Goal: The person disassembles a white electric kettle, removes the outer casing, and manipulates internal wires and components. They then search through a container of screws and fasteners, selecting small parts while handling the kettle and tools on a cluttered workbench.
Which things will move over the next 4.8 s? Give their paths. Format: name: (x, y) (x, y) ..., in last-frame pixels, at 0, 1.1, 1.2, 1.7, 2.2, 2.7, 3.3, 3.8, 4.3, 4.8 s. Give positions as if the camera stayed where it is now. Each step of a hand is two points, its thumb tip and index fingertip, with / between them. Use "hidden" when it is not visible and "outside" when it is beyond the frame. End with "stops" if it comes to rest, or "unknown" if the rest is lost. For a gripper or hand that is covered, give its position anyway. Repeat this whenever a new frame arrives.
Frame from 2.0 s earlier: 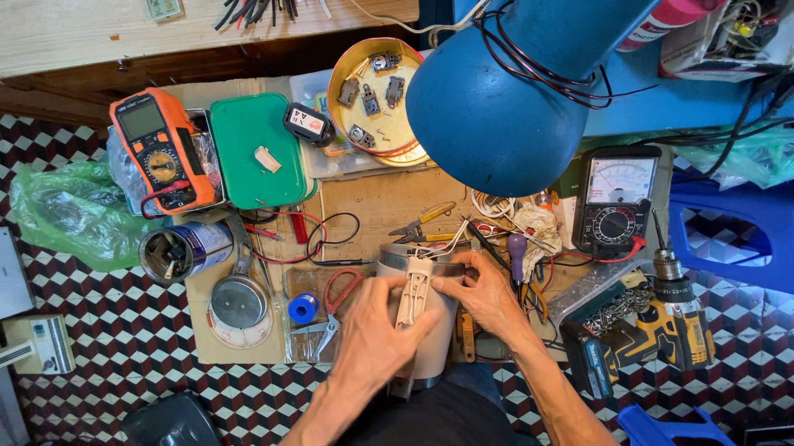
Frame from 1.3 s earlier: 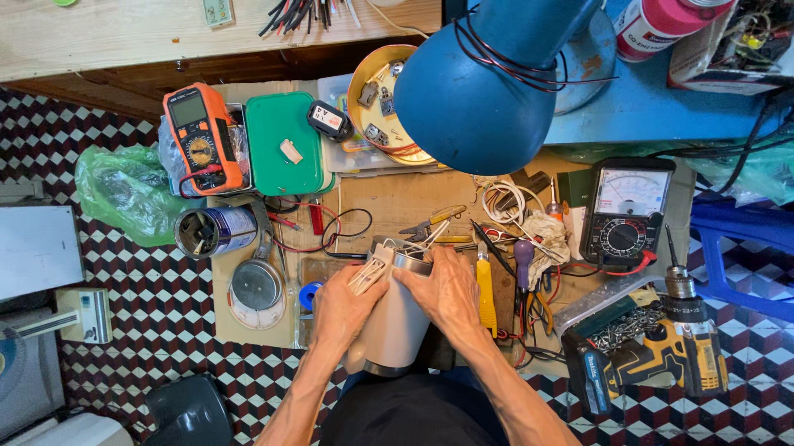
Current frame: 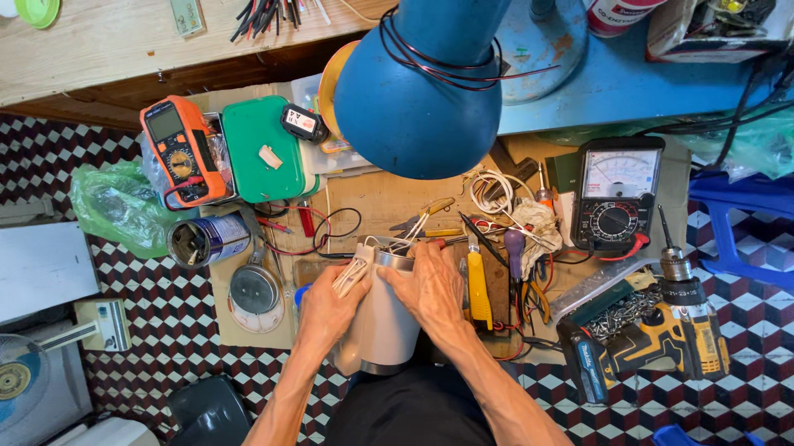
cream electric kettle: (380, 312) (368, 291) (368, 289) (364, 284) (368, 284) (376, 284) (381, 294) (374, 300) (375, 299) (380, 292)
left hand: (369, 280)/(351, 268) (369, 282)/(352, 276) (370, 280)/(352, 276) (377, 280)/(359, 269) (373, 277)/(358, 264) (376, 276)/(359, 263) (357, 238)/(351, 225) (359, 249)/(359, 214) (365, 249)/(366, 215) (370, 243)/(370, 212)
right hand: (382, 273)/(412, 254) (387, 272)/(414, 264) (387, 272)/(415, 262) (397, 268)/(422, 257) (394, 264)/(422, 259) (398, 266)/(426, 257) (406, 268)/(434, 258) (400, 269)/(423, 251) (409, 260)/(425, 246) (413, 256)/(426, 242)

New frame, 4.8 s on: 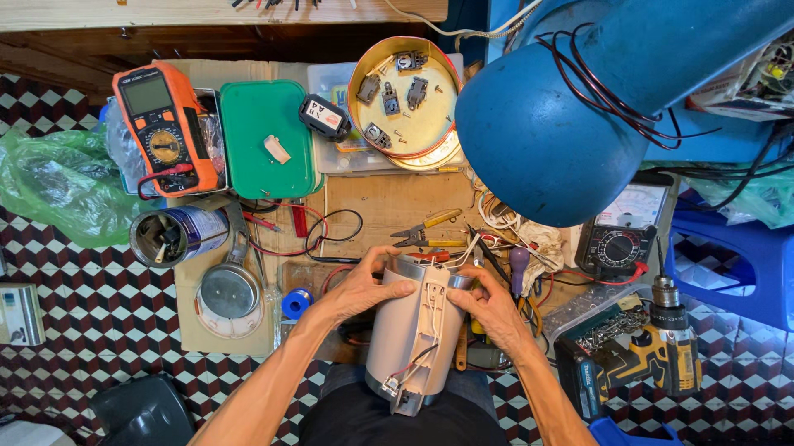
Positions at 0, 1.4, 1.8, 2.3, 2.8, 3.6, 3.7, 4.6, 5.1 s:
cream electric kettle: (416, 330) (419, 350) (421, 361) (416, 364) (419, 371) (399, 387) (406, 372) (457, 285) (457, 285)
yellow and black cordless drill: (644, 356) (644, 356) (644, 356) (644, 356) (644, 356) (644, 356) (644, 356) (747, 416) (702, 399)
left hand: (421, 285)/(405, 244) (435, 335)/(411, 282) (430, 354)/(407, 295) (429, 362)/(405, 299) (431, 360)/(418, 304) (401, 375)/(408, 317) (405, 364)/(414, 307) (432, 380)/(417, 344) (529, 412)/(504, 389)
right hand: (450, 293)/(455, 275) (448, 318)/(459, 291) (451, 336)/(461, 302) (443, 326)/(455, 300) (444, 333)/(457, 307) (461, 400)/(485, 358) (590, 444)/(594, 421) outside outside

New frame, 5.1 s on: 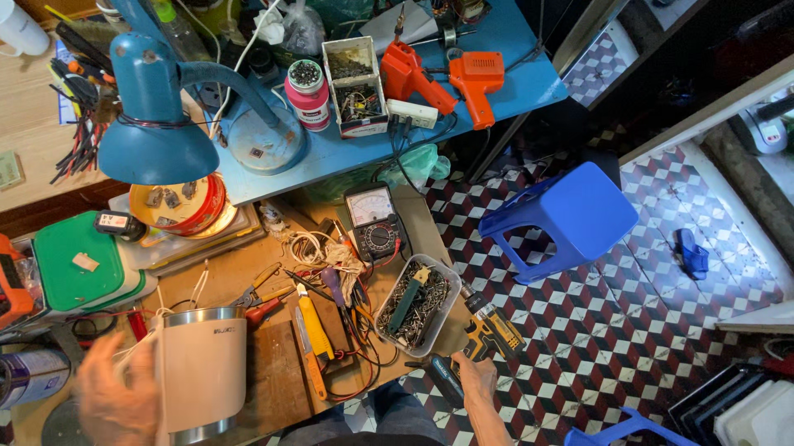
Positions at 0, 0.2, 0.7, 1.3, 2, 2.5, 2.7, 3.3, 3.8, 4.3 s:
clear plastic tub of screws: (417, 305) (417, 305) (448, 309) (321, 370) (313, 362) (319, 305) (312, 307) (303, 302) (303, 302) (314, 295)
yellow and black cordless drill: (476, 341) (480, 336) (502, 343) (452, 290) (426, 282) stops
yellow utility knife: (314, 325) (314, 325) (314, 325) (314, 325) (352, 282) (381, 272) (393, 238) stops
flat dark green tool: (404, 307) (404, 307) (404, 307) (404, 307) (404, 307) (404, 307) (404, 307) (345, 297) (400, 281) hidden
small cream plastic switch part: (422, 275) (422, 275) (422, 275) (422, 275) (422, 275) (422, 275) (422, 275) (422, 275) (422, 275) (334, 271)
left hand: (166, 343)/(142, 334) (367, 324)/(354, 291) (406, 290)/(407, 285) (275, 386)/(267, 368) (252, 369)/(247, 351) (264, 303)/(266, 289) (262, 309)/(255, 294) (255, 261)/(264, 242) (247, 332)/(241, 315) (303, 337)/(288, 325)
right hand: (454, 353)/(461, 365) (456, 343)/(463, 349) (470, 340)/(478, 340) (431, 300)/(442, 298) (337, 287)/(337, 262) (369, 284)/(375, 258) (319, 291)/(325, 280) (276, 289)/(301, 277) (351, 284)/(366, 274) (297, 277)/(280, 267)

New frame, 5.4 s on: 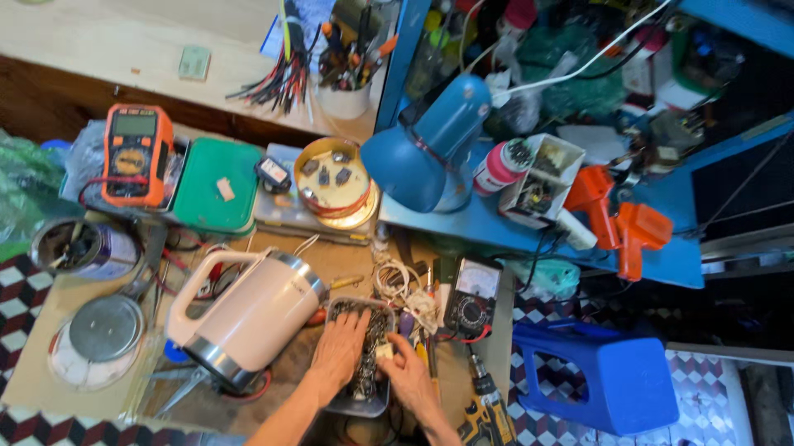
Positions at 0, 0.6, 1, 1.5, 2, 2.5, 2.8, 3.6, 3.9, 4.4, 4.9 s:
small cream plastic switch part: (385, 351) (402, 327) (567, 181) (557, 184) stops
long steel forceps: hidden hidden hidden hidden hidden hidden hidden hidden hidden (429, 288) (431, 267)
coiled white cable: (392, 279) (392, 279) (392, 279) (392, 279) (392, 279) (392, 279) (392, 279) (392, 279) (392, 279) (409, 276) (408, 261)
crumpled stained white rag: (422, 308) (422, 308) (422, 308) (422, 308) (422, 308) (422, 308) (422, 308) (422, 308) (422, 308) (438, 297) (436, 299)
left hand: (353, 345)/(366, 310) (375, 322)/(379, 312) (377, 346)/(380, 321) (385, 369)/(386, 362) (383, 326)/(376, 304) (367, 365)/(370, 359) (369, 362)/(371, 355) (378, 348)/(382, 329) (377, 364)/(380, 347) stops
right hand: (380, 359)/(385, 334) (401, 325)/(402, 316) (567, 179)/(568, 177) (444, 300)/(443, 293) (455, 344)/(452, 342) (416, 364)/(419, 363) (415, 363)/(423, 358) (425, 307)/(425, 302) (419, 302)/(424, 294) (430, 301)/(442, 313) (457, 281)/(457, 282)

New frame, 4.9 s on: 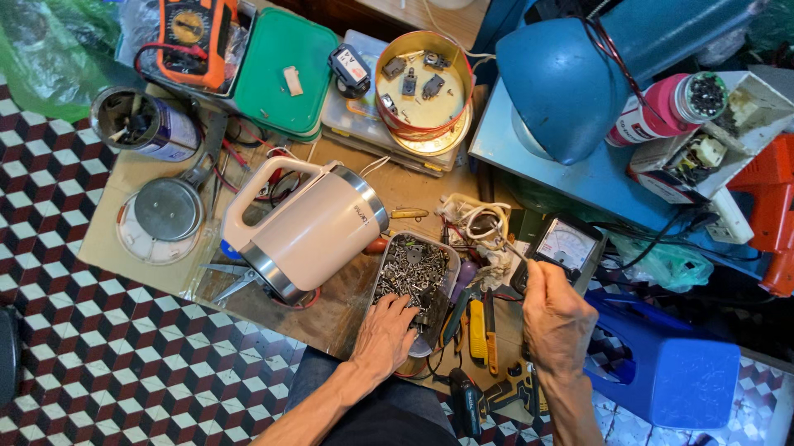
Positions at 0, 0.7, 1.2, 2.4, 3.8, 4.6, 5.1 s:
long steel forceps: (502, 242) (502, 237) (482, 214) hidden (442, 357) (461, 338) (452, 341)
coiled white cable: (471, 219) (474, 214) (453, 218) (478, 218) (467, 230) stops
left hand: (415, 331)/(418, 306) (482, 226)/(474, 213) (495, 220)/(500, 226) (349, 213)/(333, 220) (419, 369)/(415, 357) (413, 307)/(414, 280) (423, 302)/(422, 287)
right hand: (533, 269)/(532, 268) (531, 264)/(516, 267) (491, 247)/(485, 229) (484, 227)/(484, 219) (464, 364)/(465, 341) (461, 372)/(467, 351) (448, 370)/(453, 364)

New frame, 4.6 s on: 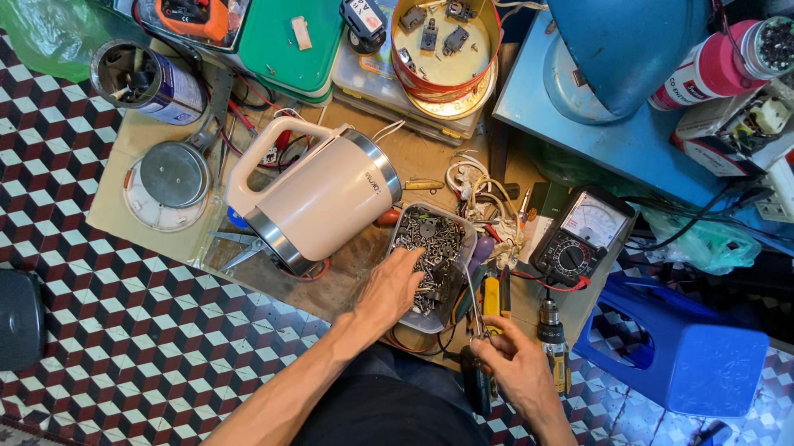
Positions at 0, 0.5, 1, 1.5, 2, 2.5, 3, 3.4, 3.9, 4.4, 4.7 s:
long steel forceps: (475, 310) (465, 313) (470, 306) (461, 303) (459, 300) (466, 302) (469, 305) (473, 307) (471, 308) (459, 298) (458, 297)
left hand: (424, 274)/(426, 246) (436, 270)/(434, 255) (426, 288)/(418, 284) (433, 299)/(431, 281) (434, 260)/(429, 253) (442, 258)/(442, 244) (445, 258)/(442, 248) (452, 255)/(447, 248) (418, 260)/(412, 260) (411, 253)/(421, 243) (416, 253)/(422, 240)
right hand: (474, 344)/(481, 323) (461, 342)/(465, 336) (467, 335)/(466, 333) (454, 332)/(456, 330) (452, 329)/(458, 327) (461, 332)/(465, 332) (464, 334)/(467, 334) (469, 335)/(471, 334) (470, 340)/(468, 338) (458, 327)/(458, 326) (457, 326)/(457, 326)

